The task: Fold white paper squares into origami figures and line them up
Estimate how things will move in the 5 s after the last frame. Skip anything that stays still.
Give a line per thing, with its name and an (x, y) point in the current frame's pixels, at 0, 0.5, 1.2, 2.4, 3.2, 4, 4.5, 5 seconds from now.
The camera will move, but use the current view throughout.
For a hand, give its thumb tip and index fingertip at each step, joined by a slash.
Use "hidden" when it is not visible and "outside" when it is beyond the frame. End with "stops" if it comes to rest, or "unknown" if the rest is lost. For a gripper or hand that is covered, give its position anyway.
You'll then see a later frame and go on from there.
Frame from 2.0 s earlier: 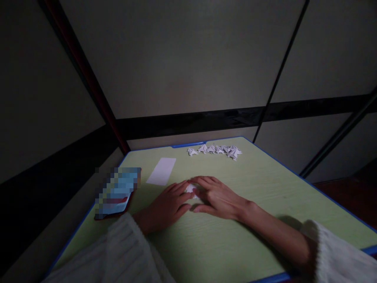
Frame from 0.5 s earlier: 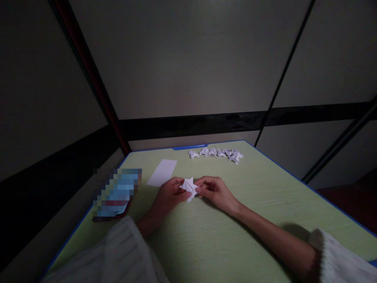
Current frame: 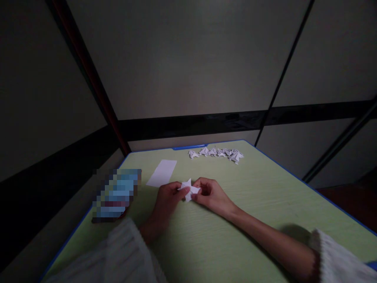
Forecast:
white origami figure: (189, 190) (188, 187) (192, 186) (192, 189) (190, 190) (190, 197) (189, 192) (225, 161)
left hand: (193, 188)/(185, 198) (187, 184)/(184, 192) (197, 195)/(194, 191) (196, 202)/(195, 196) (195, 198)/(189, 184) (192, 189)/(189, 196) (187, 185)/(187, 188) (183, 184)/(184, 185)
right hand: (192, 196)/(194, 193) (192, 197)/(192, 191) (194, 189)/(199, 194) (196, 192)/(201, 198) (193, 199)/(199, 201) (190, 205)/(197, 207) (192, 196)/(195, 201) (227, 161)/(229, 168)

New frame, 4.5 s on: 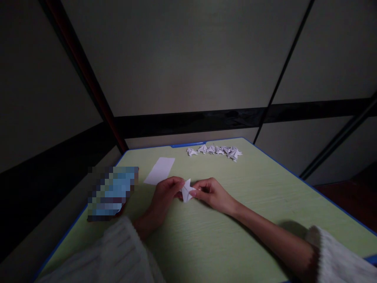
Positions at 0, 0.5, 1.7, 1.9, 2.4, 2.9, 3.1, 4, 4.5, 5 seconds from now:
white origami figure: (187, 190) (224, 158) (224, 152) stops
left hand: (185, 182)/(185, 186) (180, 182)/(181, 183) (182, 184)/(183, 185) (182, 184)/(182, 185) (167, 182)/(168, 175) (163, 182)/(163, 179) (165, 183)/(163, 178) (164, 185)/(165, 180) (162, 185)/(166, 186) (154, 174)/(158, 176)
right hand: (190, 194)/(192, 199) (225, 158)/(228, 165) (232, 159)/(227, 157) (232, 159)/(227, 156) (227, 163)/(221, 160) (216, 167)/(211, 167) (212, 171)/(209, 174) (197, 189)/(198, 191) stops

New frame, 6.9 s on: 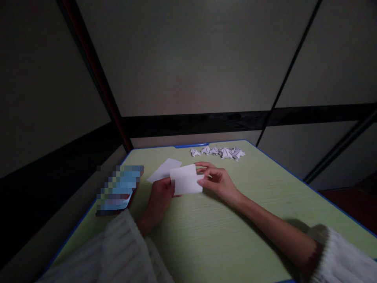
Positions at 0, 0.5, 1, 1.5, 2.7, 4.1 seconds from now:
white paper sheet: (186, 180) (190, 183) (190, 184) (190, 185) (196, 195) (190, 182)
right hand: (198, 183)/(202, 183) (198, 180)/(205, 181) (197, 179)/(205, 181) (197, 179)/(205, 176) (197, 182)/(202, 170) (201, 185)/(196, 187)

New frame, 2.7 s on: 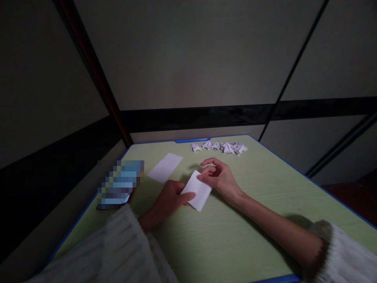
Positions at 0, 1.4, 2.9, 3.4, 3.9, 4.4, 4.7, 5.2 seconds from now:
white paper sheet: (197, 190) (191, 178) (193, 186) (190, 187) (186, 178) (190, 176) stops
left hand: (195, 193)/(193, 199) (190, 184)/(191, 181) (184, 176)/(186, 179) (183, 179)/(184, 186) (174, 168)/(173, 177) (182, 174)/(182, 179) (185, 174)/(186, 178) (191, 178)/(187, 183)
right hand: (198, 177)/(203, 165) (202, 181)/(197, 182) (200, 177)/(196, 178) (204, 179)/(200, 182) (204, 179)/(198, 177) stops

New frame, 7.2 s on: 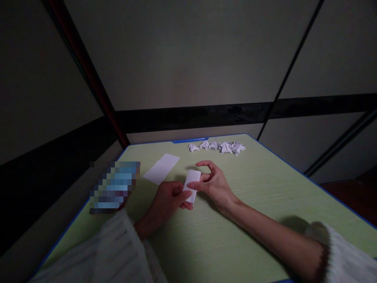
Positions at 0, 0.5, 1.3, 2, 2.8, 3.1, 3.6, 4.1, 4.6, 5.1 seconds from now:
white paper sheet: (191, 186) (189, 184) (194, 190) (206, 174) (189, 192) (191, 192) (186, 184) (196, 197) (196, 185) (183, 178)
left hand: (194, 191)/(189, 198) (193, 194)/(187, 198) (187, 183)/(192, 200) (176, 183)/(173, 195) (188, 186)/(188, 194) (188, 188)/(188, 198) (179, 183)/(180, 189) (188, 195)/(189, 202) (186, 183)/(185, 180) (181, 179)/(178, 174)
right hand: (188, 186)/(197, 166) (225, 154)/(227, 147) (195, 190)/(198, 191) (209, 171)/(210, 177) (195, 186)/(193, 193) (200, 190)/(194, 192) (216, 164)/(211, 166) (197, 189)/(200, 196) (201, 176)/(202, 185) (184, 180)/(186, 170)

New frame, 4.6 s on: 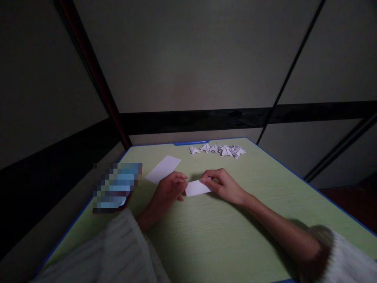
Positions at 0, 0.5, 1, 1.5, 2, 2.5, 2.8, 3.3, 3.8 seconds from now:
white paper sheet: (198, 187) (185, 180) (192, 183) (192, 191) (194, 191) (187, 188) (187, 190) (187, 183) (191, 183)
left hand: (188, 184)/(187, 182) (183, 180)/(180, 176) (192, 194)/(189, 194) (194, 196)/(191, 190) (194, 195)/(192, 190) (188, 184)/(185, 178) (187, 184)/(181, 179) (183, 180)/(176, 178) (184, 178)/(182, 186)
right hand: (203, 178)/(203, 187) (186, 181)/(188, 172) (187, 186)/(189, 175) (189, 190)/(190, 176) (190, 186)/(191, 174) (195, 183)/(193, 171) (190, 189)/(193, 183) (191, 182)/(201, 187) (193, 178)/(194, 184)

